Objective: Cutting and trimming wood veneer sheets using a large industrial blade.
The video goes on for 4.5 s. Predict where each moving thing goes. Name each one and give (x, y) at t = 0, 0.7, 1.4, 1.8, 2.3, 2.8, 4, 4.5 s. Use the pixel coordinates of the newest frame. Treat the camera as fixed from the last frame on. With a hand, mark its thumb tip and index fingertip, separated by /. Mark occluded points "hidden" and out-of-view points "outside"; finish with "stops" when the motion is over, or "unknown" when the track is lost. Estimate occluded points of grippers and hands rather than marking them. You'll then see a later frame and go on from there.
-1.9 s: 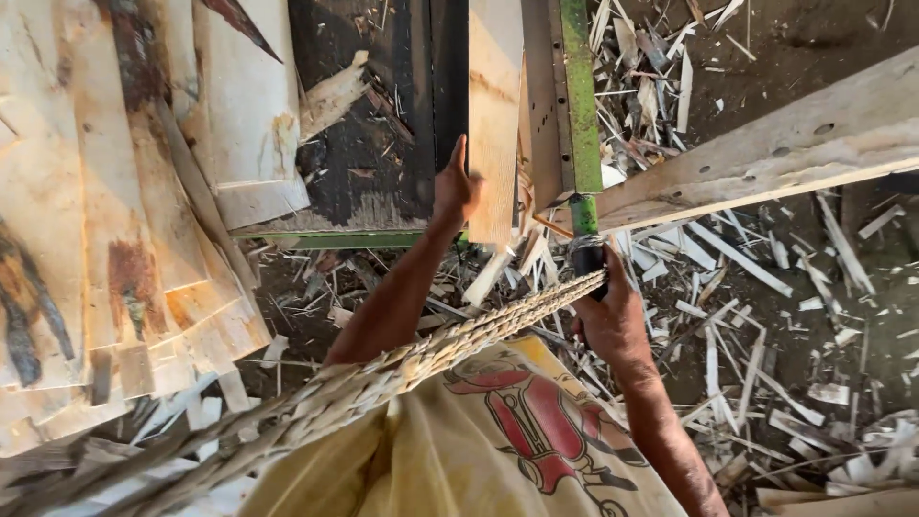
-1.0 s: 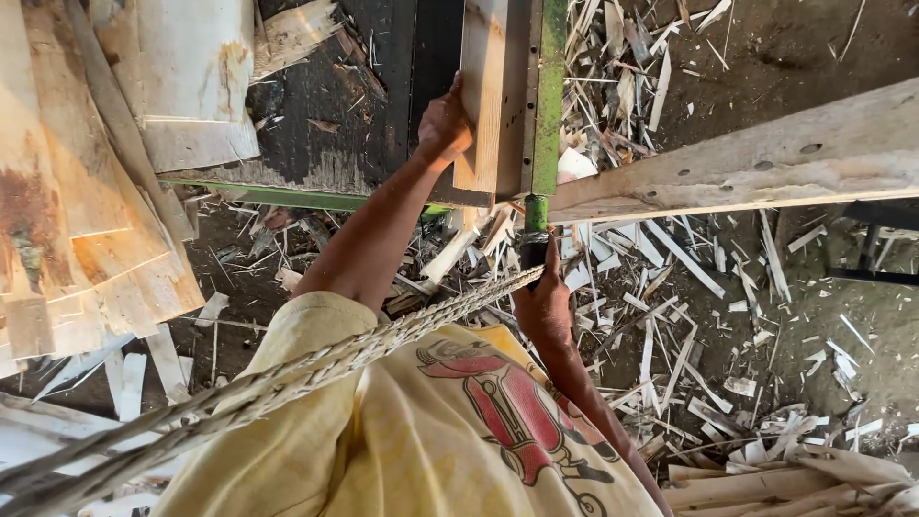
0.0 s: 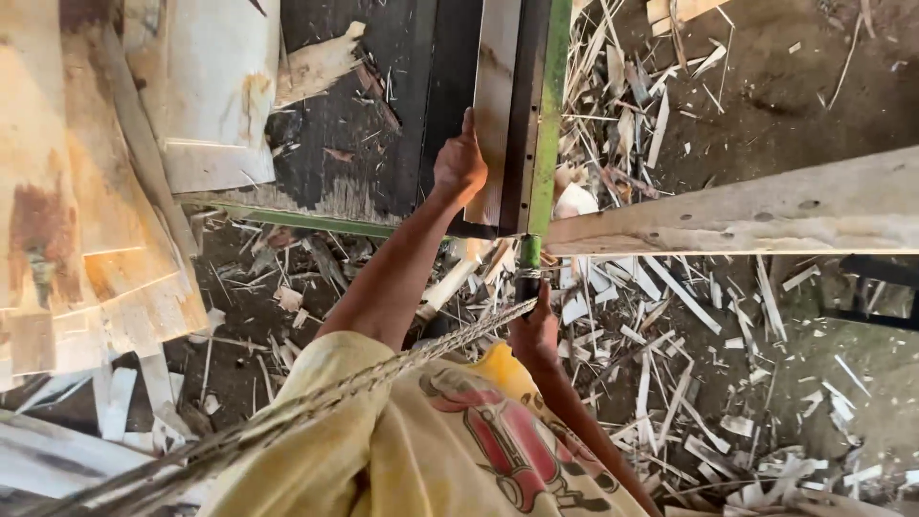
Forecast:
green cutter blade arm with black handle: (544, 122) (589, 148) (572, 158) (658, 197) (602, 84) stops
pale rectangular veneer strip: (491, 93) (461, 94) (457, 54) (427, 79) (349, 216) outside hidden hidden
left hand: (469, 163)/(463, 109) (454, 161)/(448, 138) (451, 64)/(438, 61) (435, 132)/(424, 127) (416, 281)/(405, 275) outside (441, 173)/(421, 148) (437, 164)/(413, 140)
right hand: (510, 308)/(535, 279) (512, 316)/(544, 277) (505, 313)/(525, 285) (529, 319)/(546, 290) (457, 333)/(450, 326) outside (492, 246)/(508, 229) (519, 184)/(539, 191)

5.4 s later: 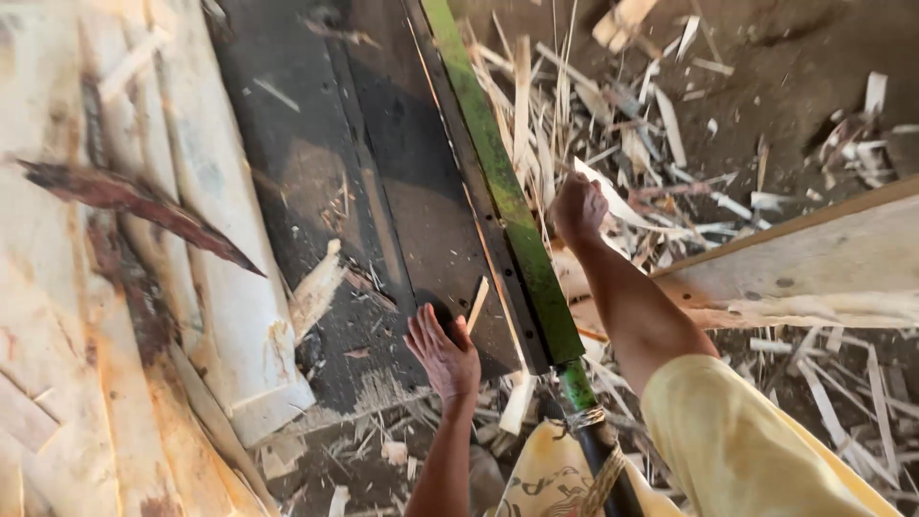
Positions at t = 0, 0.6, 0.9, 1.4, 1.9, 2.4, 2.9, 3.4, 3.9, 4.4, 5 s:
green cutter blade arm with black handle: (505, 194) (505, 194) (505, 194) (505, 194) (505, 194) (505, 194) (505, 194) (505, 194) (498, 365) (509, 297) (496, 374)
veneer strip with orange stain: (617, 204) (577, 73) (444, 313) (441, 244) (424, 259) (439, 309) (290, 288) (208, 363) (335, 327) (384, 315) (388, 294)
dark brown veneer offcut: hidden hidden hidden hidden hidden hidden (497, 350) (607, 237) hidden hidden hidden
left hand: (459, 314)/(426, 302) (470, 316)/(435, 299) (397, 287)/(469, 270) (447, 329)/(447, 294) (444, 364)/(435, 335) (444, 340)/(402, 325) (346, 292)/(361, 275) (280, 334)/(290, 299) (294, 346)/(302, 330) (376, 320)/(366, 313) (392, 304)/(386, 300)
right hand: (569, 190)/(568, 191) (811, 60)/(755, 35) (465, 447)/(453, 455) (496, 454)/(477, 452) (634, 395)/(597, 376) (527, 418)/(521, 391) (573, 422)/(567, 396) (628, 345)/(634, 331) outside/(589, 454) (575, 458)/(590, 412) outside/(639, 460)

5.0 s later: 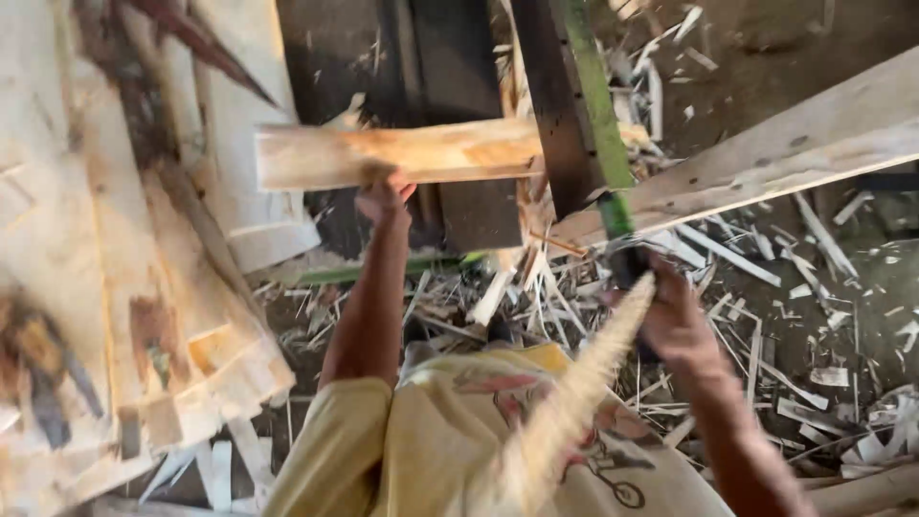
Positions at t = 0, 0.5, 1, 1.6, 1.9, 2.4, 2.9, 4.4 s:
green cutter blade arm with black handle: (586, 101) (552, 99) (559, 111) (573, 107) (582, 92) (551, 97) (520, 113) (532, 102)
veneer strip with orange stain: (409, 152) (366, 180) (458, 160) (452, 154) (460, 159) (476, 125) (478, 130) (467, 117)
left hand: (401, 178)/(394, 176) (379, 180)/(377, 179) (421, 232)/(399, 218) (437, 234)/(415, 229) (452, 222)/(432, 225) (464, 188)/(456, 182) (470, 177)/(461, 171) (470, 187)/(458, 169)
right hand: (671, 343)/(652, 255) (571, 312)/(570, 293) (572, 297)/(586, 284) (569, 299)/(585, 290) (567, 296)/(584, 288) (557, 298)/(573, 277) (552, 303)/(568, 272) (540, 309)/(555, 296)

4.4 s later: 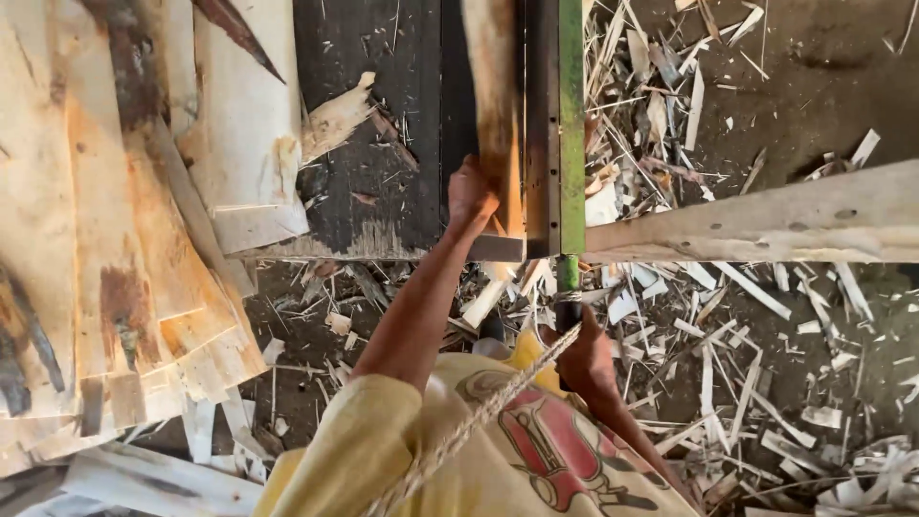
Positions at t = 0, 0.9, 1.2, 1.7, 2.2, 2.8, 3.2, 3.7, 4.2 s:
green cutter blade arm with black handle: (567, 129) (600, 121) (605, 109) (595, 126) (553, 133) (532, 120) (557, 125) (569, 121) (548, 134)
veneer strip with orange stain: (495, 108) (450, 98) (461, 113) (505, 111) (504, 113) (500, 115) (493, 109) (504, 98) (503, 106)
left hand: (488, 186)/(478, 163) (487, 173)/(455, 159) (446, 174)/(443, 144) (476, 157)/(482, 179) (486, 173)/(490, 158) (482, 182)/(479, 159) (475, 180)/(473, 167) (490, 184)/(491, 178) (498, 185)/(490, 177)

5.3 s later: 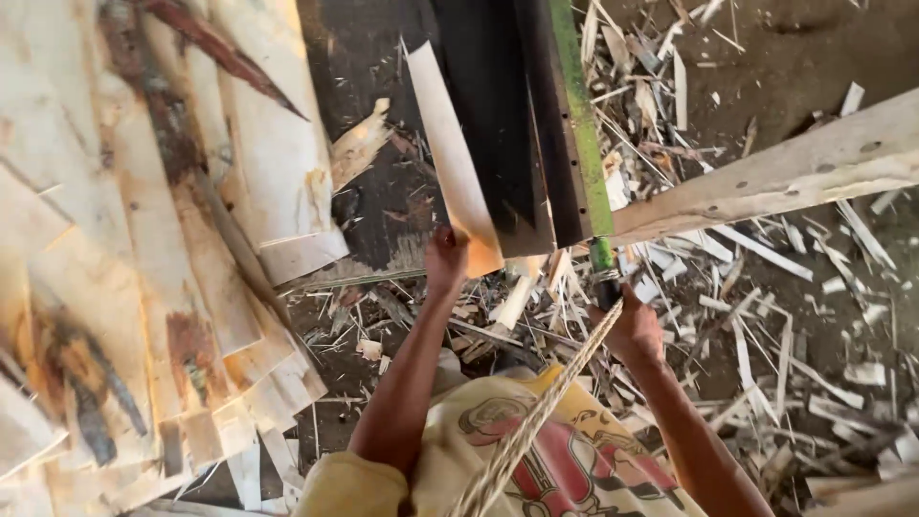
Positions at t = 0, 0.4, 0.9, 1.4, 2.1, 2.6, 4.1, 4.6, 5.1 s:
green cutter blade arm with black handle: (577, 122) (584, 94) outside stops
veneer strip with orange stain: (451, 158) (437, 211) (356, 294) (177, 435) hidden hidden hidden hidden hidden
left hand: (465, 236)/(463, 233) (458, 299)/(453, 303) (396, 383)/(398, 376) (35, 516)/(105, 468) (55, 492)/(14, 486) (103, 430)/(33, 436) outside (88, 460)/(86, 445) (113, 446)/(122, 440)
right hand: (590, 312)/(612, 296) (608, 311)/(611, 292) (453, 401)/(447, 386) (320, 416)/(312, 391) (147, 501)/(123, 471) (167, 464)/(154, 431) (50, 425)/(124, 344) (63, 473)/(109, 424) (248, 451)/(242, 430)

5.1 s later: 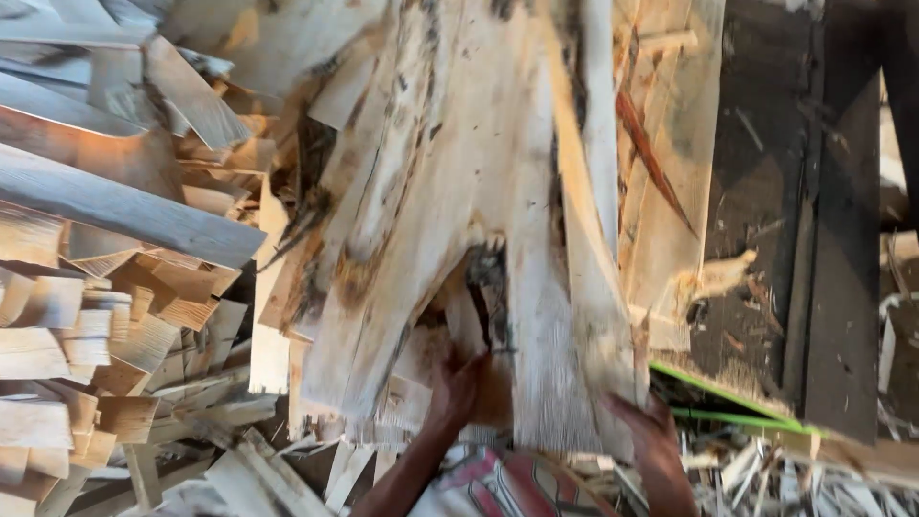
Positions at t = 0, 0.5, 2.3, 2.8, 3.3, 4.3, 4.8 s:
large veneer sheet with dark knot: (445, 180) (495, 188) (507, 199) (507, 199) (507, 199) (507, 199) (494, 192)
long narrow curled veneer strip: (582, 215) (632, 224) (670, 189) (678, 218) (692, 240) (327, 211) (247, 283)
left hand: (482, 352)/(475, 351) (492, 366)/(472, 350) (673, 497)/(706, 461) unknown
right hand: (638, 425)/(618, 404) (591, 377)/(609, 375) (642, 380)/(651, 336) (652, 371)/(672, 337) (635, 362)/(634, 344) (520, 405)/(552, 358) (550, 326)/(576, 290)

